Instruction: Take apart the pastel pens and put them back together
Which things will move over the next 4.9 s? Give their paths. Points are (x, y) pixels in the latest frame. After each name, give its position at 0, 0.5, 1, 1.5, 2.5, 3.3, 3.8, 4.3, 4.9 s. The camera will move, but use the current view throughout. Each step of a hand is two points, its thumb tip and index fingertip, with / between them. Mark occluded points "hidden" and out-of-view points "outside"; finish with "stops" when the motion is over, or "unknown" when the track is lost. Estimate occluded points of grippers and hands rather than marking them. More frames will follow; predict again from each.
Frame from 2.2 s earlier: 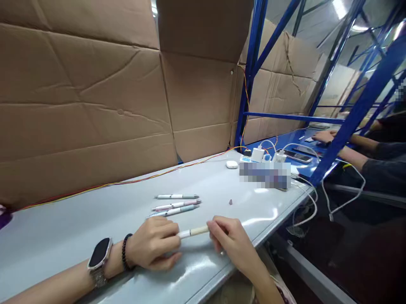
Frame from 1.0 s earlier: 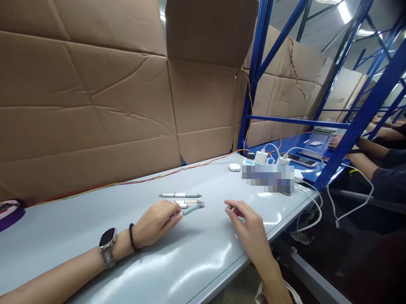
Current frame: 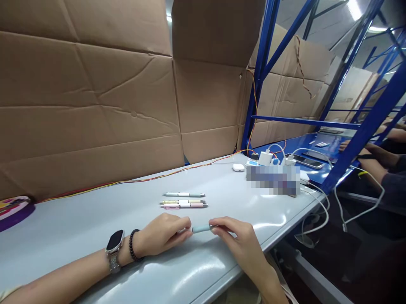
pastel yellow pen: (183, 202) (183, 202) (183, 202) (183, 202) (183, 202) (183, 202) (183, 202) (183, 202) (188, 214)
pastel blue pen: (190, 231) (191, 230) (192, 228) (192, 231) (204, 238) (197, 238) (186, 198) (184, 196) (186, 209)
pastel pink pen: (184, 206) (184, 206) (184, 206) (184, 206) (184, 206) (184, 206) (184, 206) (184, 206) (189, 220)
pastel green pen: (184, 194) (184, 194) (184, 194) (184, 194) (184, 194) (184, 194) (184, 194) (184, 194) (188, 207)
left hand: (188, 232)/(185, 237) (191, 230)/(185, 234) (191, 229)/(186, 233) (191, 232)/(187, 234) (192, 292)/(206, 259) (184, 277)/(176, 267) (177, 206)/(185, 210) (181, 202)/(186, 195) (188, 223)/(193, 201)
right hand: (215, 226)/(209, 226) (217, 226)/(212, 227) (213, 225)/(210, 227) (212, 226)/(211, 230) (226, 213)/(232, 236) (210, 229)/(212, 223) (222, 216)/(219, 210) (219, 218)/(215, 219) (196, 230)/(193, 200)

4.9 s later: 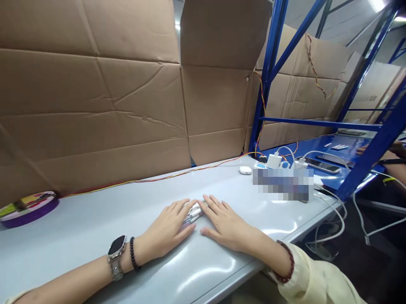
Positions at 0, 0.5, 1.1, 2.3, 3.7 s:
pastel blue pen: (192, 209) (186, 215) (190, 220) stops
pastel pink pen: (193, 218) (187, 219) (189, 225) (191, 235) (191, 232)
left hand: (194, 223)/(198, 202) (182, 228)/(187, 205) (187, 225)/(191, 208) (189, 239)/(186, 237) (187, 231)/(189, 234)
right hand: (201, 230)/(198, 201) (196, 230)/(191, 200) (208, 221)/(202, 210) (212, 228)/(225, 248) (212, 225)/(213, 239)

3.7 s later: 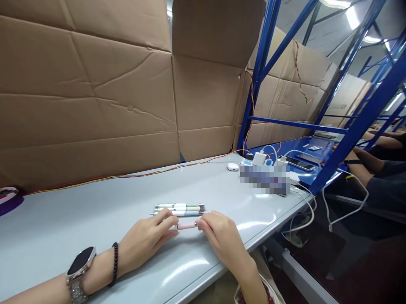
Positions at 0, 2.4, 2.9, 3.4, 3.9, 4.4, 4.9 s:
pastel pink pen: (176, 227) hidden (184, 221) (186, 220) (184, 221) (185, 218) (176, 198)
right hand: (199, 220)/(199, 234) (231, 199)/(223, 199) (232, 204)/(226, 203) (215, 219)/(210, 221) (212, 215)/(208, 217) (204, 219)/(198, 220) (205, 215)/(201, 215)

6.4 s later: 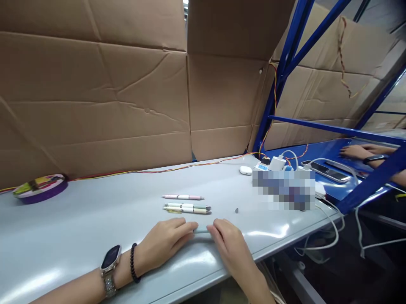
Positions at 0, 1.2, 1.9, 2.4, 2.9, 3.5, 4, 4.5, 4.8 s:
pastel yellow pen: (187, 210) (187, 210) (187, 210) (187, 210) (187, 210) (188, 223) (185, 233) stops
pastel blue pen: (192, 231) (190, 235) (190, 229) (189, 231) (185, 192) stops
small grey pen tip cone: hidden (211, 232) (225, 218) hidden hidden hidden hidden hidden hidden
left hand: (193, 232)/(197, 230) (191, 238)/(209, 231) (190, 235)/(200, 221) (189, 234)/(197, 228) (193, 192)/(196, 192) (196, 229)/(197, 222) (194, 233)/(196, 238) stops
right hand: (210, 226)/(213, 239) (213, 232)/(211, 235) (230, 220)/(220, 217) (211, 227)/(206, 228) (215, 215)/(207, 210) (207, 223)/(205, 227) (205, 233)/(205, 236) (204, 236)/(202, 231) (210, 232)/(204, 235)

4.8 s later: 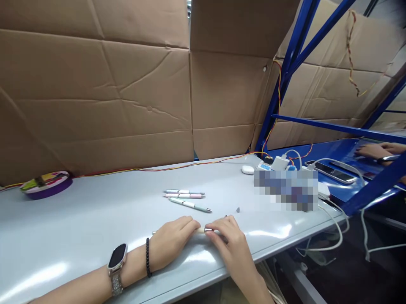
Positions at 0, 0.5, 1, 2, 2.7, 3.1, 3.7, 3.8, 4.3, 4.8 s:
pastel yellow pen: (187, 231) (186, 233) (184, 232) (182, 183) (181, 187) stops
pastel green pen: (189, 204) (189, 204) (189, 204) (189, 204) (193, 221) (186, 233) stops
small grey pen tip cone: (208, 230) (208, 232) (208, 229) (236, 218) stops
left hand: (195, 231)/(197, 234) (198, 235)/(200, 235) (196, 230)/(198, 233) (193, 183)/(194, 186) (194, 220)/(193, 223) (193, 236)/(190, 235) (194, 236)/(192, 239) (195, 238)/(194, 239) (193, 234)/(198, 241) (195, 238)/(195, 238)
right hand: (210, 231)/(205, 233) (205, 239)/(204, 225) (213, 230)/(207, 229) (241, 221)/(235, 219) (219, 224)/(219, 237) (208, 228)/(211, 246) (207, 228)/(211, 248) (206, 229)/(213, 250) (207, 234)/(208, 245) (206, 232)/(209, 246)

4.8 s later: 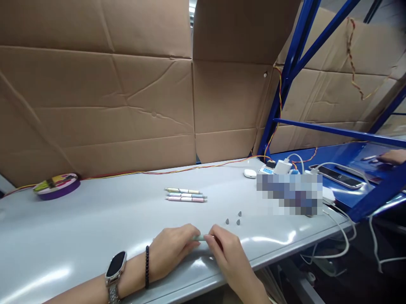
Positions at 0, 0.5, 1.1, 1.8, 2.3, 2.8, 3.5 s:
pastel green pen: (189, 237) (189, 235) (188, 235) (188, 235) (187, 233) (186, 233) (183, 219)
small grey pen tip cone: hidden hidden (208, 235) (206, 236) (211, 230) (212, 233) (246, 215)
left hand: (197, 241)/(197, 241) (194, 234)/(197, 238) (192, 232)/(196, 237) (193, 234)/(196, 239) (186, 233)/(206, 231) (182, 234)/(206, 231) (186, 218)/(196, 215)
right hand: (207, 235)/(211, 249) (204, 235)/(209, 248) (208, 234)/(206, 243) (206, 236)/(208, 247) (213, 232)/(207, 233) (213, 234)/(209, 237) (248, 219)/(243, 216)

